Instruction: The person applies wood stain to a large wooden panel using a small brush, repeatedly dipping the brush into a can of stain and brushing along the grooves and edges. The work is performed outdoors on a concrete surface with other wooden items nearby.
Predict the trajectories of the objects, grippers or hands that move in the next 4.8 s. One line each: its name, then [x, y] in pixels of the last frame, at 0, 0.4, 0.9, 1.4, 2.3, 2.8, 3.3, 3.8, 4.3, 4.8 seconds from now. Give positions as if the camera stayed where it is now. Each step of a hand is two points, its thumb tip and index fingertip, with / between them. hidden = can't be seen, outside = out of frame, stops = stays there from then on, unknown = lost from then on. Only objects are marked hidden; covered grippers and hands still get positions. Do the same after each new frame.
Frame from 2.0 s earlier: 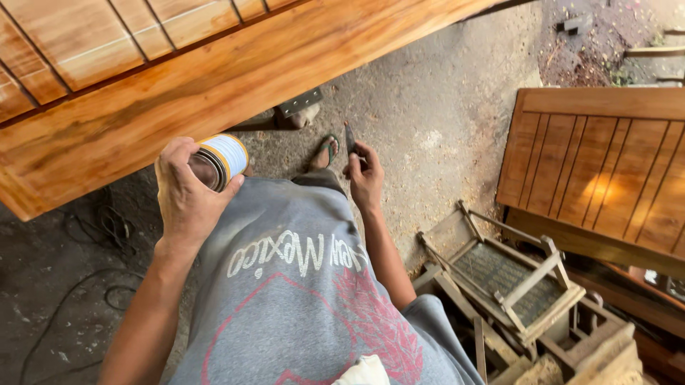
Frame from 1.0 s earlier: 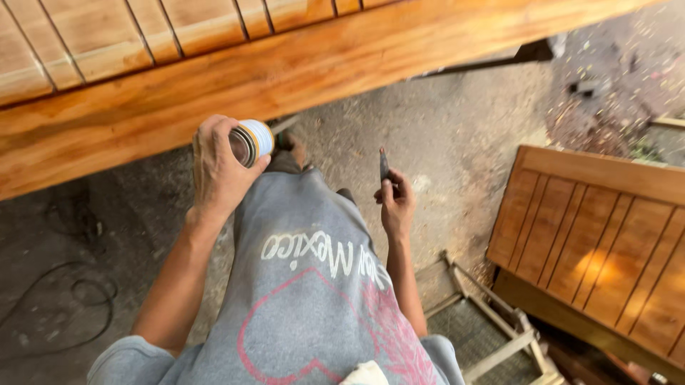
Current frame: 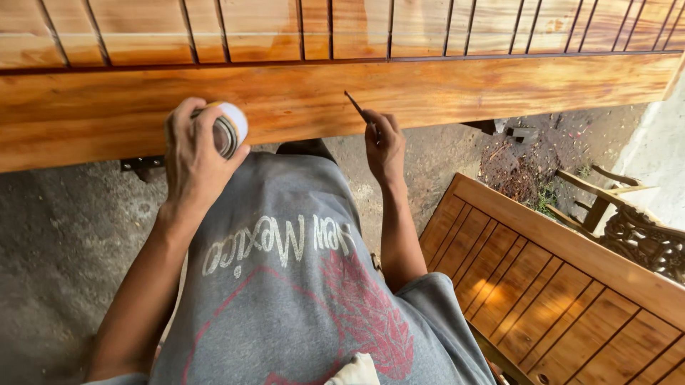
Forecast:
small tin can with yellow and white label: [222, 128] [274, 123] [276, 123] [276, 123] [275, 123] [275, 123] [276, 124] [276, 125] [276, 124] [251, 131]
small pointed knife with dark handle: [363, 112] [376, 87] [374, 77] [374, 79] [371, 78] [398, 76] [397, 78] [397, 78] [385, 77] [312, 84]
left hand: [245, 151]/[218, 110] [294, 141]/[282, 108] [294, 141]/[282, 107] [295, 142]/[283, 108] [296, 144]/[284, 110] [293, 144]/[278, 114] [294, 145]/[278, 112] [294, 146]/[278, 114] [292, 144]/[276, 113] [272, 150]/[248, 115]
right hand: [370, 126]/[366, 113] [387, 98]/[382, 87] [386, 90]/[382, 78] [383, 92]/[379, 80] [382, 91]/[377, 79] [406, 90]/[405, 77] [407, 91]/[403, 77] [407, 91]/[403, 77] [395, 89]/[391, 77] [330, 97]/[320, 83]

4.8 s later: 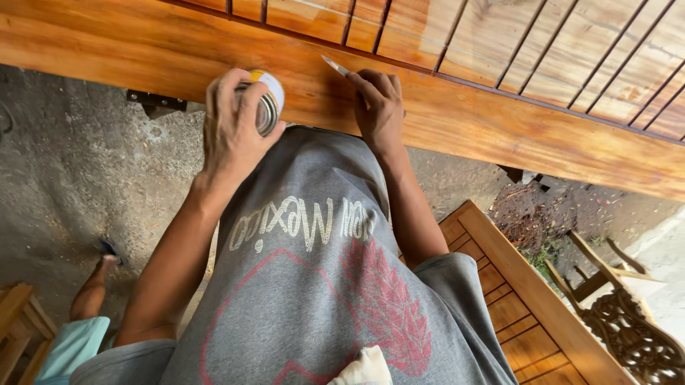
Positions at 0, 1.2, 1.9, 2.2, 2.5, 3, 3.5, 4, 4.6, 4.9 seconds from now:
small tin can with yellow and white label: [262, 102] [225, 94] [220, 97] [219, 97] [222, 98] [226, 103] [228, 104] [225, 100] [343, 153] [419, 175]
small pointed knife with dark handle: [344, 72] [320, 59] [320, 31] [315, 20] [311, 23] [310, 33] [317, 69] [387, 171] [496, 190] [510, 186]
left hand: [280, 127]/[262, 86] [254, 115]/[219, 75] [253, 118]/[217, 77] [252, 116]/[215, 78] [256, 117]/[219, 79] [255, 123]/[218, 78] [251, 124]/[221, 79] [249, 126]/[226, 78] [344, 169]/[336, 135] [412, 198]/[427, 156]
right hand: [358, 91]/[352, 74] [337, 80]/[325, 60] [337, 56]/[328, 36] [333, 46]/[323, 25] [331, 45]/[319, 26] [330, 50]/[320, 31] [328, 84]/[322, 66] [381, 180]/[389, 171] [491, 199]/[501, 191] [504, 198]/[514, 190]

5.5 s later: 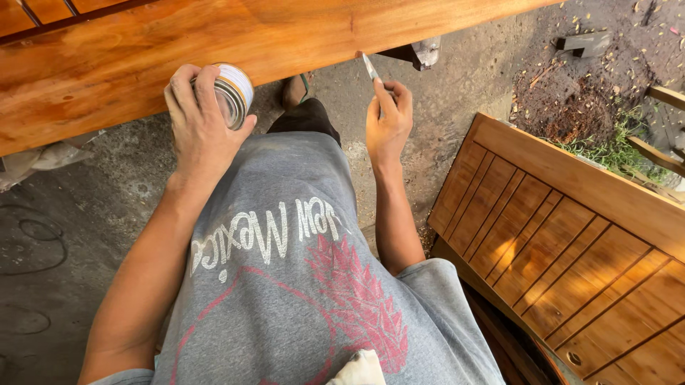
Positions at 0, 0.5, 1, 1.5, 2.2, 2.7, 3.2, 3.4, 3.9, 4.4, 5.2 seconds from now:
small tin can with yellow and white label: [226, 95] [227, 96] [231, 95] [231, 94] [231, 95] [230, 93] [231, 94] [230, 94] [225, 97] [216, 104] [211, 89]
small pointed knife with dark handle: [374, 75] [368, 81] [425, 42] [416, 46] [400, 56] [385, 84] [402, 72] [388, 75] [397, 77] [343, 101] [342, 51]
left hand: [253, 121]/[214, 73] [253, 123]/[214, 74] [251, 122]/[216, 74] [254, 120]/[215, 74] [253, 121]/[215, 74] [255, 119]/[216, 69] [253, 120]/[216, 74] [253, 120]/[215, 73] [254, 121]/[213, 71] [246, 128]/[207, 73] [242, 111]/[195, 56]
right hand: [377, 97]/[377, 80] [380, 89]/[378, 74] [428, 64]/[429, 46] [425, 65]/[425, 48] [405, 71]/[406, 55] [385, 99]/[386, 81] [407, 88]/[411, 72] [399, 89]/[402, 70] [400, 94]/[405, 77] [346, 116]/[350, 96] [350, 64]/[350, 51]

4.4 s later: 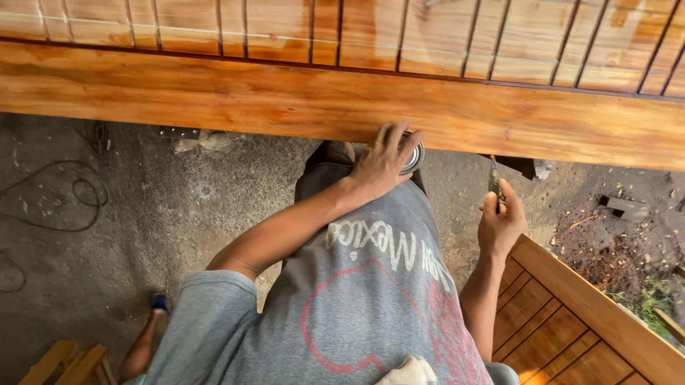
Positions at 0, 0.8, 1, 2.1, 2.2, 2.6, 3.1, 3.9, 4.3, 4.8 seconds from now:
small tin can with yellow and white label: [405, 152] [414, 142] [420, 141] [396, 131] [396, 130] [395, 131] [397, 133] [425, 134] [429, 134] [431, 132]
small pointed knife with dark handle: [495, 183] [516, 150] [529, 141] [460, 92] [456, 96] [455, 94] [436, 93] [522, 113] [522, 105] [523, 103]
left hand: [410, 176]/[422, 131] [421, 164]/[425, 118] [426, 160]/[430, 115] [405, 153]/[403, 107] [406, 152]/[403, 107] [406, 152]/[402, 109] [408, 151]/[402, 108] [429, 162]/[438, 114] [433, 158]/[446, 115] [434, 157]/[448, 114]
right hand: [492, 194]/[501, 181] [518, 160]/[523, 152] [530, 150]/[533, 139] [469, 114]/[465, 95] [468, 114]/[463, 95] [469, 108]/[462, 91] [449, 110]/[442, 92] [527, 126]/[529, 111] [528, 120]/[529, 106] [527, 119]/[527, 105]

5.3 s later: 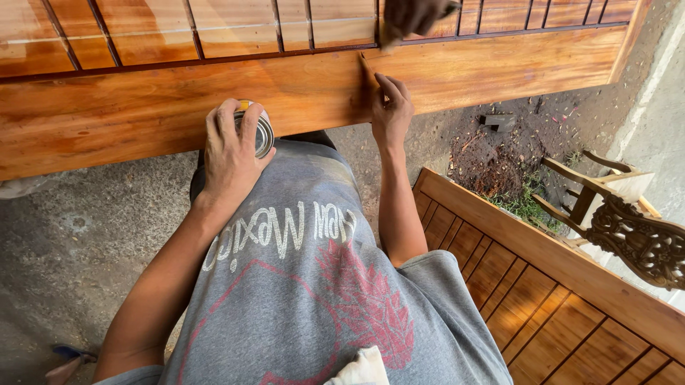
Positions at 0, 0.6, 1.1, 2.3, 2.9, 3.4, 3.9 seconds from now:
small tin can with yellow and white label: [253, 129] [260, 128] [255, 129] [249, 138] [372, 211] [463, 187] [479, 146]
small pointed knife with dark handle: [371, 74] [375, 71] [373, 82] [400, 194] [425, 227] [460, 210] [497, 180]
left hand: [273, 152]/[259, 108] [278, 151]/[262, 110] [273, 160]/[258, 102] [266, 153]/[232, 112] [375, 222]/[372, 188] [459, 203]/[477, 167] [479, 164]/[487, 120]
right hand: [379, 88]/[378, 73] [380, 92]/[381, 74] [377, 96]/[376, 82] [401, 204]/[402, 194] [425, 233]/[425, 225] [458, 215]/[458, 209] [498, 181]/[496, 173]

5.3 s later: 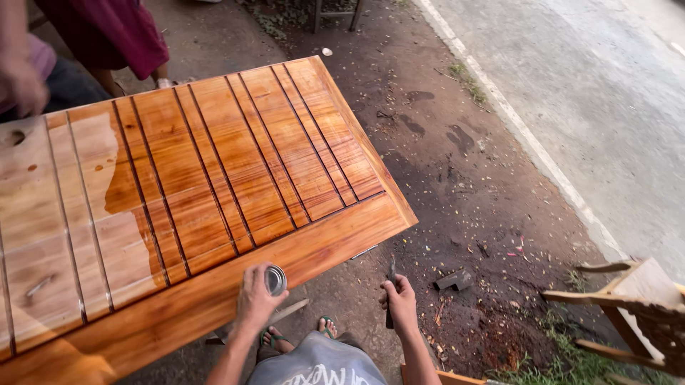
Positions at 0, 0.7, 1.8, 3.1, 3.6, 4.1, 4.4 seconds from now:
small tin can with yellow and white label: [272, 280] [275, 283] [318, 255] [318, 251] [337, 244] [350, 233] [350, 234]
small pointed knife with dark handle: [391, 284] [357, 252] [396, 234] [411, 232] [422, 240] [418, 229] [417, 229]
left hand: [288, 294]/[270, 262] [288, 297]/[273, 262] [330, 270]/[317, 238] [328, 266]/[318, 237] [348, 261]/[336, 233] [361, 247]/[352, 221] [360, 247]/[352, 222]
right hand: [386, 283]/[386, 280] [353, 259]/[352, 255] [397, 240]/[394, 238] [414, 243]/[414, 229] [429, 250]/[424, 236] [428, 237]/[422, 227] [427, 237]/[420, 227]

